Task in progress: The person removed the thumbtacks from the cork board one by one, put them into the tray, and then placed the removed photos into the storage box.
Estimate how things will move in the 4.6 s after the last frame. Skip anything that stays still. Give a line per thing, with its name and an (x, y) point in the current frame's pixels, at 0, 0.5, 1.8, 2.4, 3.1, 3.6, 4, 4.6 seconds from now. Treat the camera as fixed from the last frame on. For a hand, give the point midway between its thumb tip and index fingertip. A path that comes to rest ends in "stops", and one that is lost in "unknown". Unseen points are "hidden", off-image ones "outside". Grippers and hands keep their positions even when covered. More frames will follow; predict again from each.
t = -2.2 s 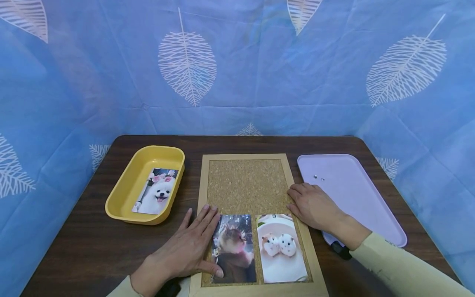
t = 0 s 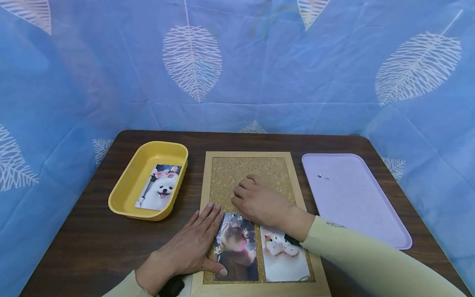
right hand: (242, 205) (233, 217) (235, 217) (236, 219) (235, 216) stops

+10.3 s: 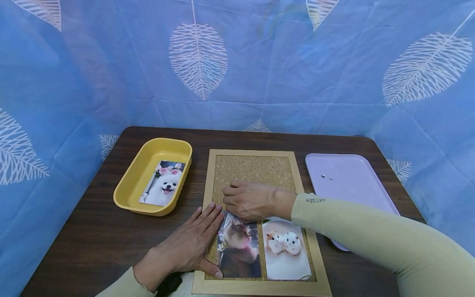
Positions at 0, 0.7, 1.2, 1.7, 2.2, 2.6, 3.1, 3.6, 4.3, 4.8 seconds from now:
right hand: (238, 210) (238, 210) (238, 211) (238, 210) (240, 205) (252, 198) (276, 186) (321, 172) (353, 181) (354, 184)

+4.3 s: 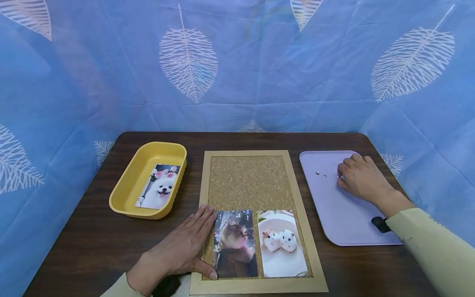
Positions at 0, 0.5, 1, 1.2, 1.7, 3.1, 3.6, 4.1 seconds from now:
right hand: (346, 177) (347, 179) (345, 179) (344, 180) (330, 176) (261, 229) (257, 232) (257, 232)

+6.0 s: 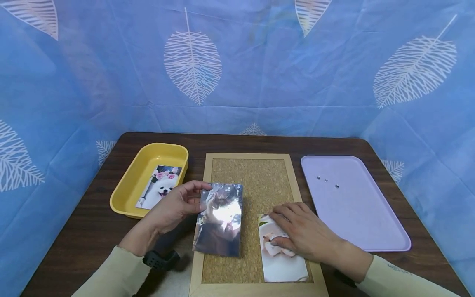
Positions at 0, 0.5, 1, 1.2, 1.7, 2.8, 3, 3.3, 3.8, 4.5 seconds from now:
dark glossy animal photo: (220, 219) (210, 209) (179, 182) (161, 171) (142, 176) (157, 189) stops
left hand: (215, 198) (205, 189) (172, 165) (154, 155) (144, 158) (161, 174) (161, 173) (160, 171) (156, 167) (210, 192)
right hand: (276, 227) (288, 226) (289, 227) (289, 227) (289, 227) (289, 227) (289, 226) (289, 226) (289, 226) (291, 223)

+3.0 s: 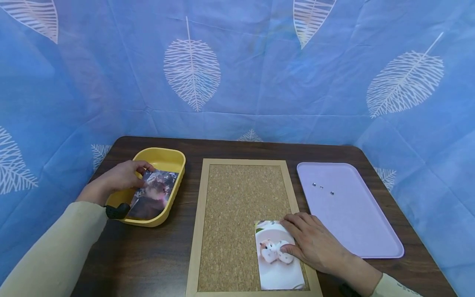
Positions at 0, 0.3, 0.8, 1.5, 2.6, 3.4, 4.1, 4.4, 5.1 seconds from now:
left hand: (157, 179) (156, 176) (153, 173) (208, 198) (267, 249) (269, 253) (269, 253) unknown
right hand: (286, 233) (286, 233) (286, 233) (288, 229) (287, 230) (287, 218) (277, 218) stops

